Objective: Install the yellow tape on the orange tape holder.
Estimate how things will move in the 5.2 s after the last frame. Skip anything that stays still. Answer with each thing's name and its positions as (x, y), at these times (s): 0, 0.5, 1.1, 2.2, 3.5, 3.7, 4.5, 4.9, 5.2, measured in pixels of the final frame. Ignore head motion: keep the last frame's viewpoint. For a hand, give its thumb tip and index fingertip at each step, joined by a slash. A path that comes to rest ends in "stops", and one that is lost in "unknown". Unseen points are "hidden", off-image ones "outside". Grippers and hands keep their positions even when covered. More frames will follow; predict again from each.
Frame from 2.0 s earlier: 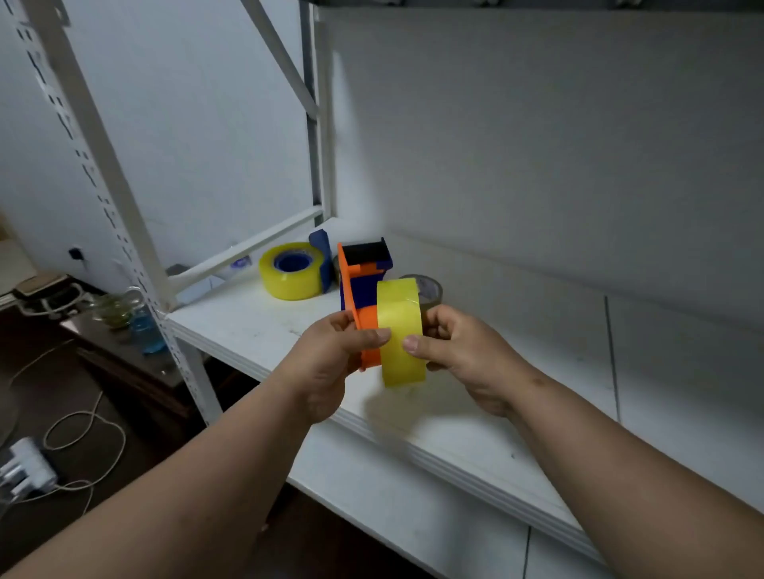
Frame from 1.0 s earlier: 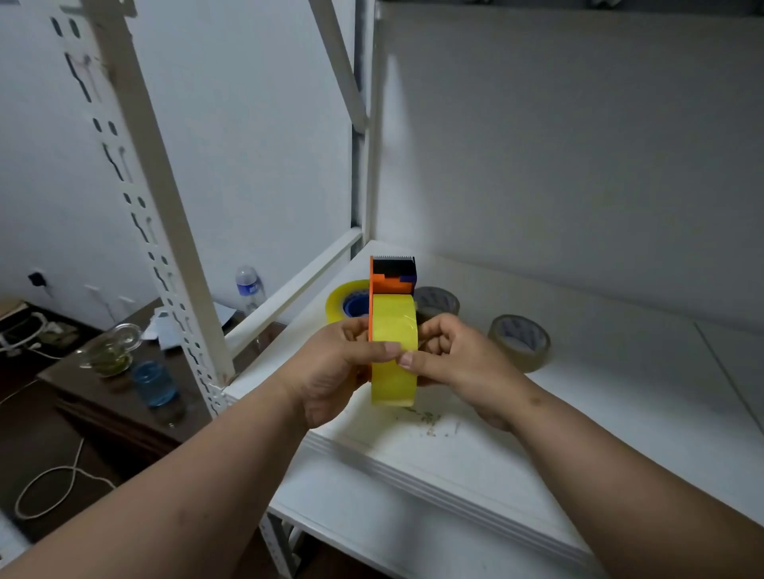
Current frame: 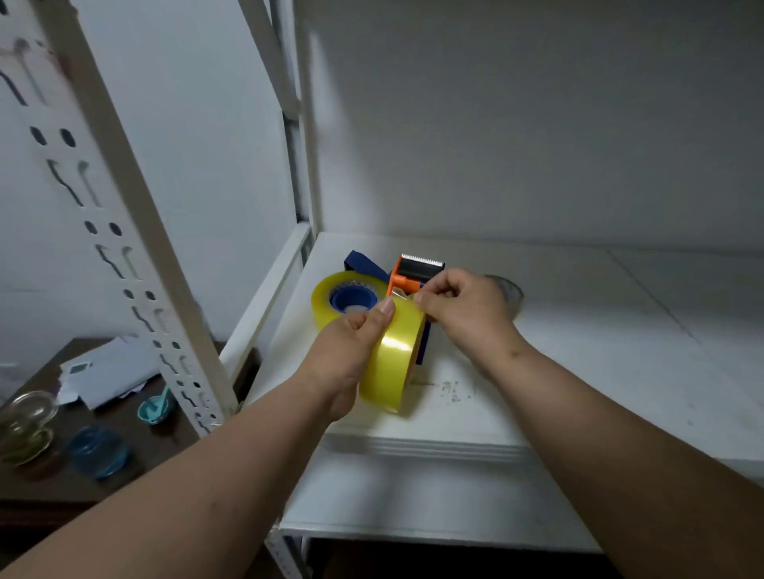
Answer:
yellow tape roll: (392, 353) (404, 372) (424, 370) (394, 367) (408, 365) (401, 364) (396, 369) (414, 374) (418, 377)
orange and navy tape holder: (411, 279) (424, 297) (436, 295) (397, 295) (414, 293) (402, 291) (400, 294) (420, 299) (429, 300)
left hand: (396, 289)/(402, 330) (419, 344)/(409, 351) (439, 326)/(415, 342) (402, 329)/(378, 346) (419, 320)/(389, 342) (412, 321)/(384, 337) (410, 330)/(377, 346) (428, 335)/(406, 344) (429, 320)/(400, 350)
right hand: (414, 294)/(422, 298) (438, 314)/(446, 318) (454, 298)/(462, 316) (404, 284)/(413, 293) (439, 269)/(445, 281) (424, 272)/(431, 279) (422, 272)/(427, 283) (455, 285)/(458, 294) (453, 280)/(461, 288)

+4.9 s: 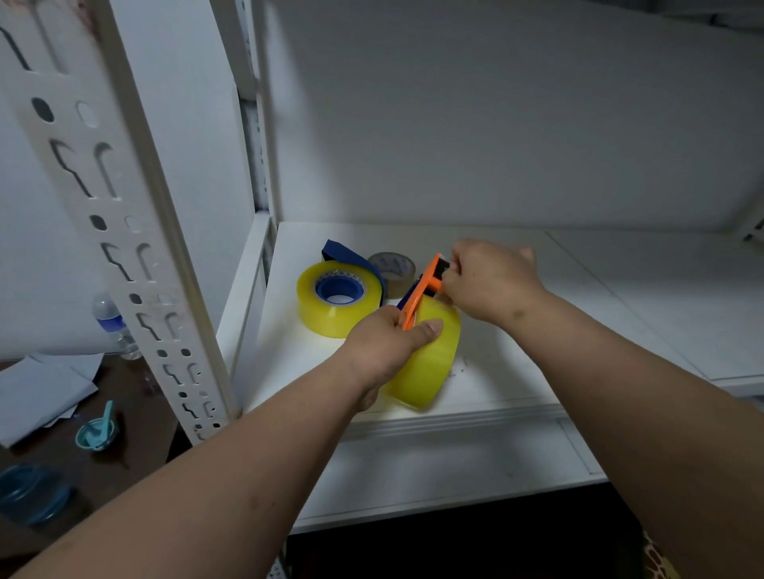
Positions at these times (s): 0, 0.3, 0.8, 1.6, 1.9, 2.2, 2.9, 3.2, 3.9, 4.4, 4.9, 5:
yellow tape roll: (427, 355) (433, 357) (426, 356) (433, 359) (426, 361) (421, 361) (428, 361) (428, 361) (420, 359) (420, 357) (411, 356) (413, 357)
orange and navy tape holder: (426, 283) (436, 283) (432, 283) (439, 284) (440, 286) (440, 288) (448, 291) (453, 293) (446, 297) (452, 295) (444, 298) (442, 296)
left hand: (439, 316)/(414, 327) (438, 302)/(412, 333) (432, 299)/(406, 325) (442, 308)/(415, 333) (438, 301)/(409, 329) (432, 288)/(397, 331) (445, 309)/(425, 327) (444, 310)/(428, 330) (429, 310)/(415, 333) (475, 315)/(427, 332) (456, 315)/(430, 324) (458, 304)/(424, 326)
right hand: (455, 268)/(459, 276) (457, 263)/(467, 270) (444, 269)/(464, 276) (463, 278)/(470, 278) (456, 270)/(473, 272) (447, 261)/(463, 264) (458, 289)/(466, 275) (473, 285)/(472, 277) (460, 291)/(460, 267) (475, 278)/(470, 269) (454, 277)/(471, 273) (451, 276)/(465, 269)

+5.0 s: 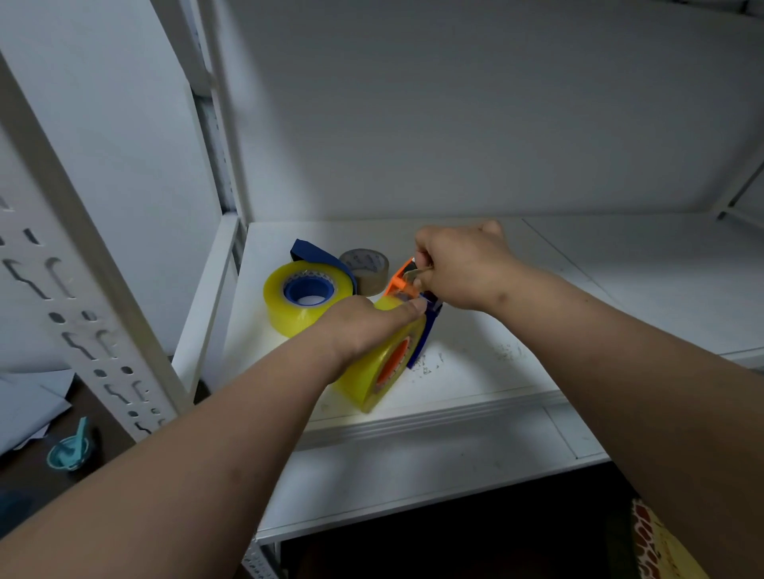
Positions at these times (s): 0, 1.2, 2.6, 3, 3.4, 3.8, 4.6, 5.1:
yellow tape roll: (382, 357) (389, 356) (389, 363) (390, 371) (376, 392) (383, 380) (397, 382) (385, 354)
orange and navy tape holder: (409, 293) (417, 291) (418, 299) (403, 303) (402, 316) (400, 308) (413, 329) (404, 291)
left hand: (425, 300)/(394, 324) (436, 300)/(401, 318) (402, 319)/(395, 350) (402, 351)/(388, 365) (374, 318)/(378, 356) (384, 374)/(370, 373) (390, 405)/(395, 368) (392, 318)/(375, 343)
right hand: (417, 271)/(430, 264) (438, 273)/(437, 274) (430, 230)/(464, 244) (415, 207)/(443, 229) (404, 194)/(429, 216) (423, 183)/(457, 207) (417, 242)/(431, 256) (439, 177)/(454, 198)

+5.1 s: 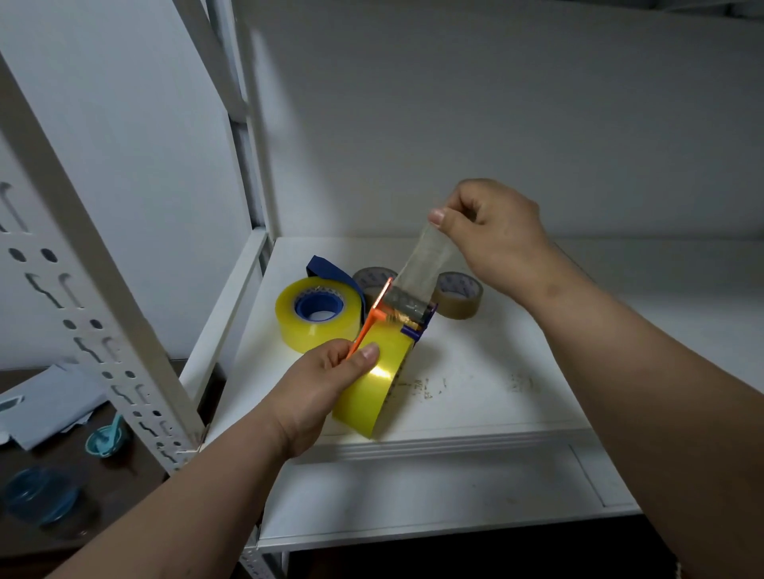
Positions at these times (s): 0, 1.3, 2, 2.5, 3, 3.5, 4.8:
yellow tape roll: (375, 377) (389, 412) (378, 423) (384, 422) (384, 424) (382, 419) (379, 388)
orange and navy tape holder: (399, 315) (403, 368) (388, 377) (393, 377) (393, 378) (392, 374) (386, 327)
left hand: (379, 342)/(370, 365) (379, 429)/(383, 391) (370, 439)/(379, 401) (369, 442)/(379, 402) (370, 442)/(384, 401) (372, 437)/(383, 396) (377, 394)/(380, 376)
right hand: (433, 205)/(449, 225) (397, 314)/(406, 315) (396, 318)/(398, 330) (385, 340)/(368, 313) (380, 331)/(373, 328) (395, 320)/(389, 312) (417, 298)/(407, 296)

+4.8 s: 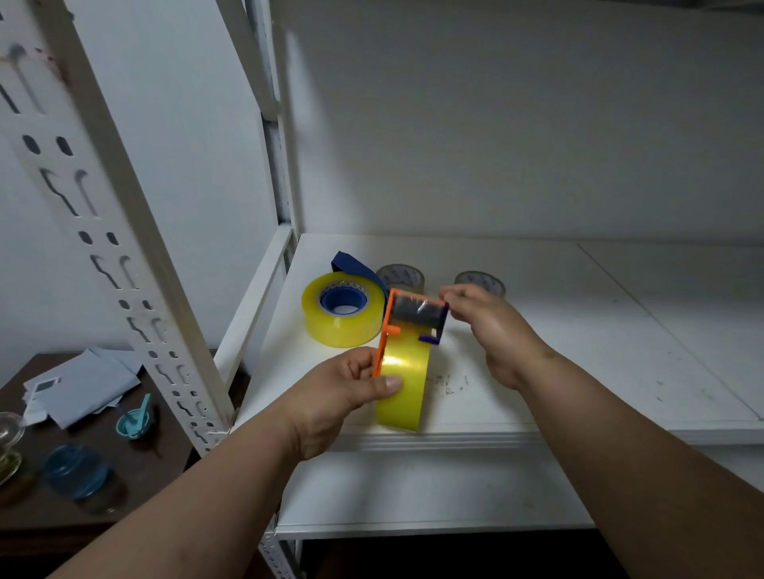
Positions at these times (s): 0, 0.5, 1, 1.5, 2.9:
yellow tape roll: (403, 380) (411, 379) (426, 381) (441, 371) (441, 303)
orange and navy tape holder: (412, 320) (414, 304) (420, 310) (441, 318) (437, 265)
left hand: (403, 385)/(404, 369) (386, 323)/(412, 334) (376, 317)/(411, 345) (432, 367)/(405, 330) (428, 339)/(419, 297)
right hand: (443, 293)/(432, 292) (418, 363)/(426, 315) (443, 365)/(452, 347) (460, 351)/(477, 344) (458, 318)/(442, 300)

